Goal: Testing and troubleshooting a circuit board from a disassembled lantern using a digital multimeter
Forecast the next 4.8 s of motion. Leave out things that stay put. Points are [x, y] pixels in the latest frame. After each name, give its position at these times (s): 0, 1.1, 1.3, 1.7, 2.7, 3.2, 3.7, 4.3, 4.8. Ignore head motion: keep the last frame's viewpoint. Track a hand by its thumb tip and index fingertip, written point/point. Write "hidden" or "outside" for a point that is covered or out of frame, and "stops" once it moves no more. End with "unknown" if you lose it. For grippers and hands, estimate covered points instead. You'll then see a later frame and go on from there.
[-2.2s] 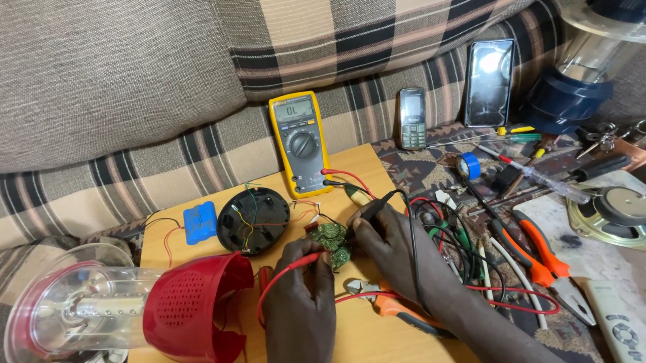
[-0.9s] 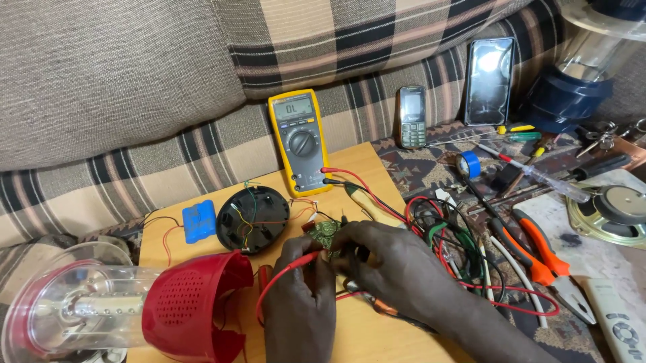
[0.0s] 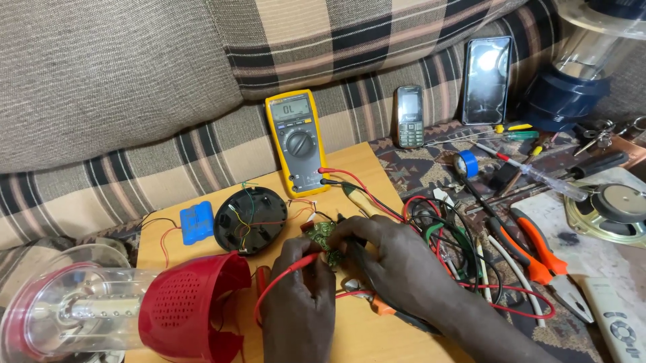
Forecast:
black multimeter probe: [358, 257] [377, 219] [376, 220] [377, 219] [364, 230] [365, 233] [384, 226] [374, 219] [374, 219]
right hand: [347, 244]/[332, 242] [349, 223]/[365, 250] [350, 224]/[347, 242] [351, 223]/[347, 236] [341, 236]/[354, 224] [338, 240]/[349, 230] [357, 216]/[347, 186] [345, 224]/[340, 235] [343, 225]/[338, 241]

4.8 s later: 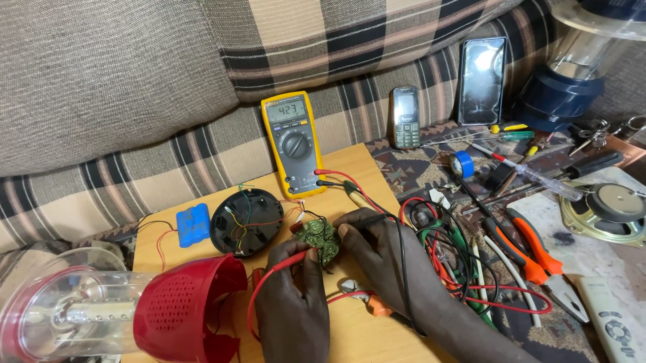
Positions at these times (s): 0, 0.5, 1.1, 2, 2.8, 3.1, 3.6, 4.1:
black multimeter probe: [370, 221] [371, 220] [369, 223] [368, 226] [369, 224] [384, 215] [358, 234] [358, 234]
right hand: [339, 227]/[334, 242] [342, 227]/[340, 244] [341, 228]/[338, 238] [342, 228]/[337, 239] [342, 227]/[338, 242] [355, 213]/[349, 212] [337, 241]/[337, 225] [339, 247]/[339, 229]

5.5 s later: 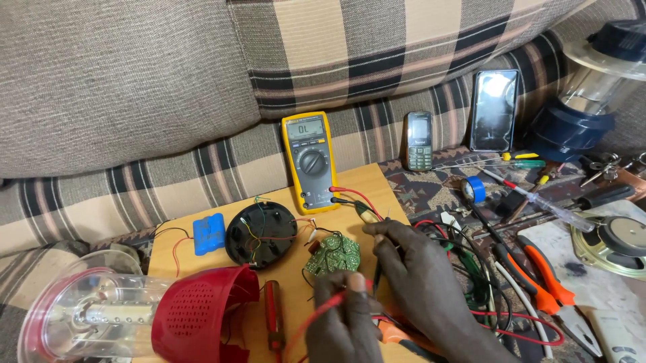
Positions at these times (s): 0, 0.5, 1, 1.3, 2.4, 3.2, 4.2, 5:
green circuit board: [334, 258] [334, 258] [337, 260] [345, 253] [329, 298] [325, 322] [346, 333] [332, 290]
red multimeter probe: [338, 297] [362, 332] outside stops
black multimeter probe: [378, 270] [379, 286] hidden hidden hidden hidden hidden hidden
right hand: [379, 240]/[364, 225] [372, 246]/[375, 233] [325, 289]/[351, 225] [325, 288]/[354, 225] [312, 329]/[331, 258] [332, 280]/[323, 259] [337, 252]/[334, 231] [351, 274]/[340, 264]

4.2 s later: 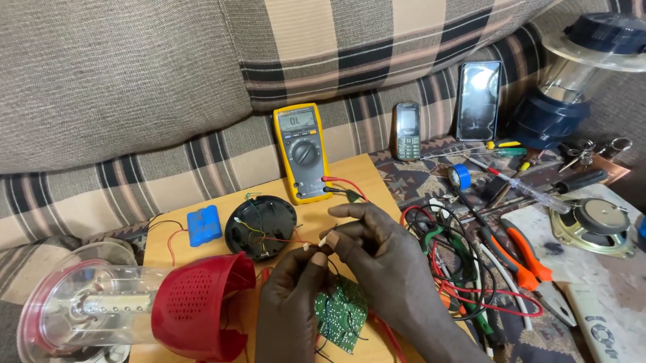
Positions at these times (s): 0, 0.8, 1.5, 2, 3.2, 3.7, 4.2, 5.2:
green circuit board: [340, 313] [326, 273] [328, 274] [326, 273] [331, 266] [308, 265] [309, 271] [301, 271]
left hand: [319, 253]/[329, 253] [281, 250]/[278, 238] [309, 253]/[313, 253] [303, 256]/[305, 250] [321, 254]/[311, 238] [304, 256]/[292, 239] [308, 256]/[296, 246] [296, 256]/[287, 245]
right hand: [330, 237]/[326, 217] [343, 258]/[333, 249] [340, 258]/[331, 252] [343, 256]/[334, 250] [339, 256]/[330, 251] [362, 248]/[366, 259] [346, 270]/[353, 275] [338, 277]/[358, 282]

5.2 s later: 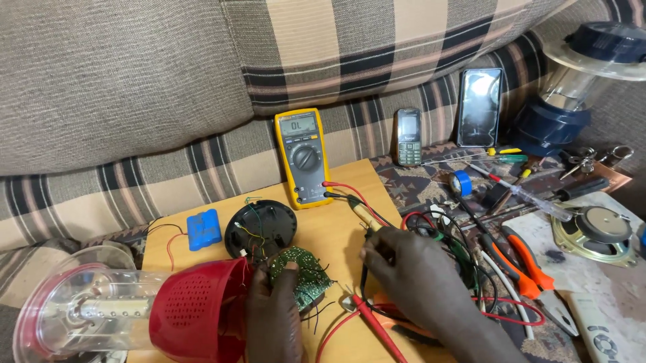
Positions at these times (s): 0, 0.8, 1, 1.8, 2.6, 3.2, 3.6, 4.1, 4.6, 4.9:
red multimeter probe: [369, 318] [364, 260] [337, 260] [341, 259] [341, 256] [341, 257] [341, 255] [341, 255] [347, 251] [343, 261]
left hand: [296, 261]/[287, 250] [306, 270]/[292, 246] stops
right hand: [339, 284]/[359, 289] [352, 239]/[345, 237] [325, 260]/[324, 235] [324, 261]/[319, 260] [322, 258]/[320, 258] [322, 259]/[319, 262] [321, 256]/[320, 258] [320, 254]/[319, 256] [330, 251]/[326, 246] [327, 261]/[321, 257]

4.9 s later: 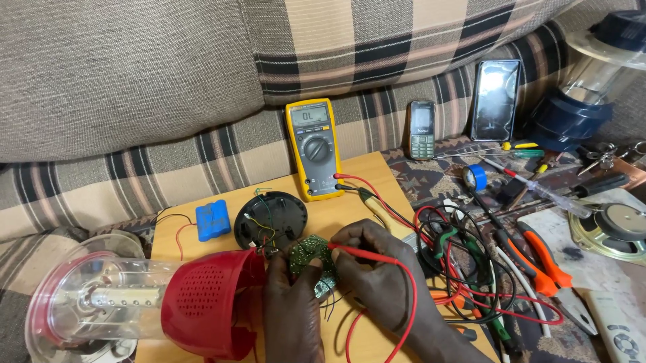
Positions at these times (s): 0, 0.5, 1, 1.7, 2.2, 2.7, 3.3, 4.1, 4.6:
green circuit board: [312, 264] [311, 264] [310, 264] [313, 265] [312, 264] [314, 263] [317, 256] [313, 251] [320, 255]
red multimeter probe: [360, 253] [358, 255] [358, 257] [359, 253] [360, 252] [365, 249] [372, 242] [379, 235] [370, 246]
right hand: [341, 254]/[334, 250] [340, 257]/[331, 248] [337, 257]/[328, 249] [337, 257]/[330, 253] [336, 253]/[334, 254] [339, 251]/[336, 252] [348, 240]/[346, 243] [353, 231]/[349, 229] [343, 244]/[342, 244]

